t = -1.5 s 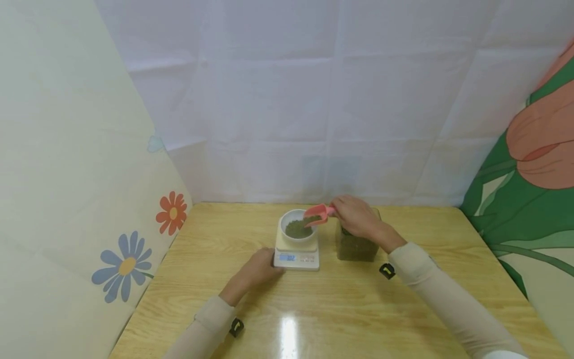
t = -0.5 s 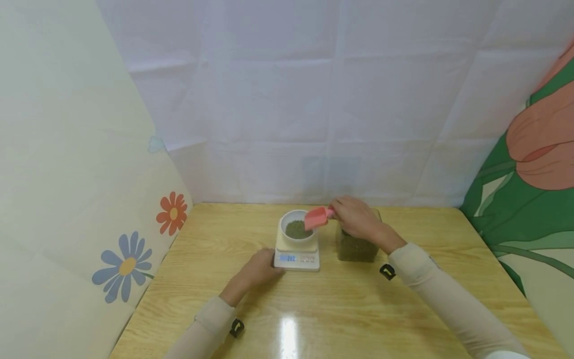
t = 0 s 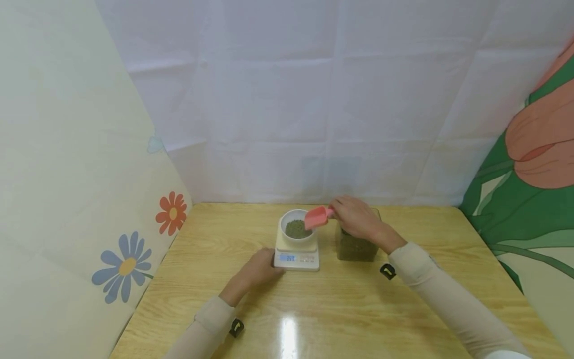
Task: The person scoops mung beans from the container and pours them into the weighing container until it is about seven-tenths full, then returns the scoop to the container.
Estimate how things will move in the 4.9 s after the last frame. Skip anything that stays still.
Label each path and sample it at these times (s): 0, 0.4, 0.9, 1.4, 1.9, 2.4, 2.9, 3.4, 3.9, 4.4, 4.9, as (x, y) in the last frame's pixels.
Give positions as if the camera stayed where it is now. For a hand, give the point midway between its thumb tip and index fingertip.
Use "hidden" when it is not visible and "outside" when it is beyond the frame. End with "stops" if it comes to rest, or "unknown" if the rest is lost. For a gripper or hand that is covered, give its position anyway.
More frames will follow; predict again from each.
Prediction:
pink plastic scoop: (318, 216) (320, 216) (324, 216) (331, 215) (344, 212) (355, 210) (363, 211) (367, 215) (366, 219) (365, 222) (363, 223)
right hand: (332, 216) (334, 215) (341, 215) (348, 214) (362, 213) (373, 210) (381, 212) (383, 215) (382, 218) (380, 221) (376, 222)

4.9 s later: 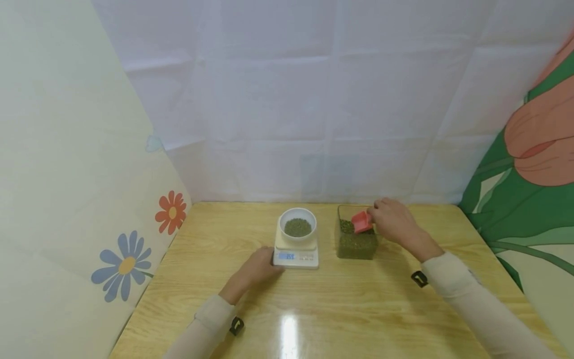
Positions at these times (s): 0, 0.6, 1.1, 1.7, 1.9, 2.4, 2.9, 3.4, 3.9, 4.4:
right hand: (375, 220) (374, 220) (371, 221) (368, 221) (368, 222) (367, 222) stops

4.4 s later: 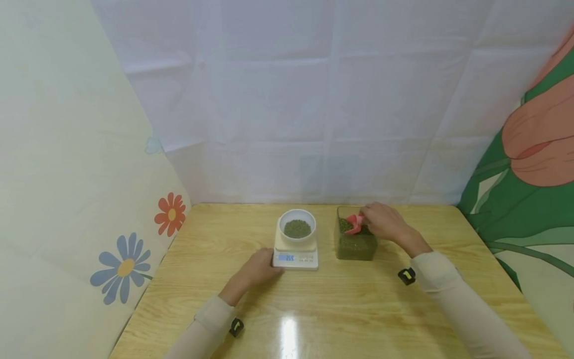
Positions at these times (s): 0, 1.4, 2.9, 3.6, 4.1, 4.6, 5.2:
pink plastic scoop: (354, 223) (353, 222) (356, 220) (357, 218) (359, 217) stops
right hand: (363, 221) (366, 220) (372, 221) (375, 219) (378, 219) stops

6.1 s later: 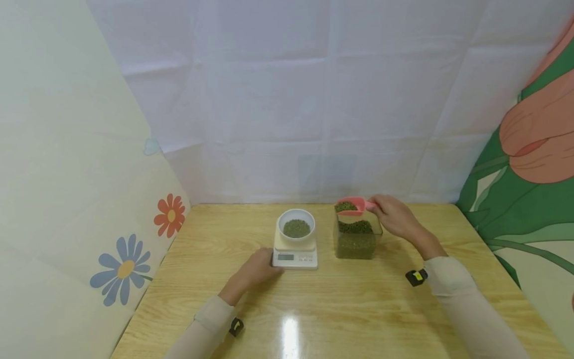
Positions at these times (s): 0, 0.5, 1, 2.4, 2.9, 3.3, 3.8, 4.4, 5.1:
pink plastic scoop: (352, 206) (349, 205) (343, 206) (327, 206) (323, 208) (320, 208) (318, 211) stops
right hand: (371, 208) (367, 207) (361, 208) (345, 207) (340, 209) (338, 210) (334, 212) stops

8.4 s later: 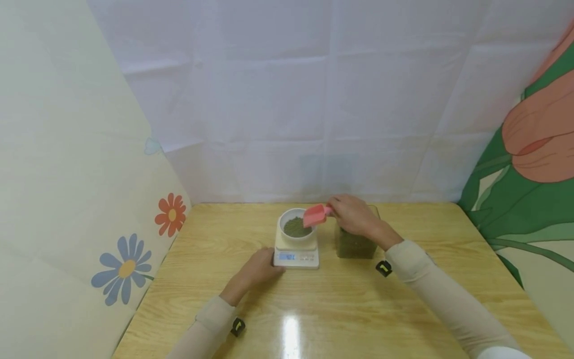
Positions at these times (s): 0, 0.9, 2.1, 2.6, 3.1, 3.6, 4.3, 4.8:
pink plastic scoop: (317, 214) (319, 215) (340, 210) (352, 208) (362, 208) (367, 208) (368, 214) (366, 217)
right hand: (330, 213) (333, 214) (358, 210) (370, 209) (380, 208) (383, 209) (383, 213) (377, 213)

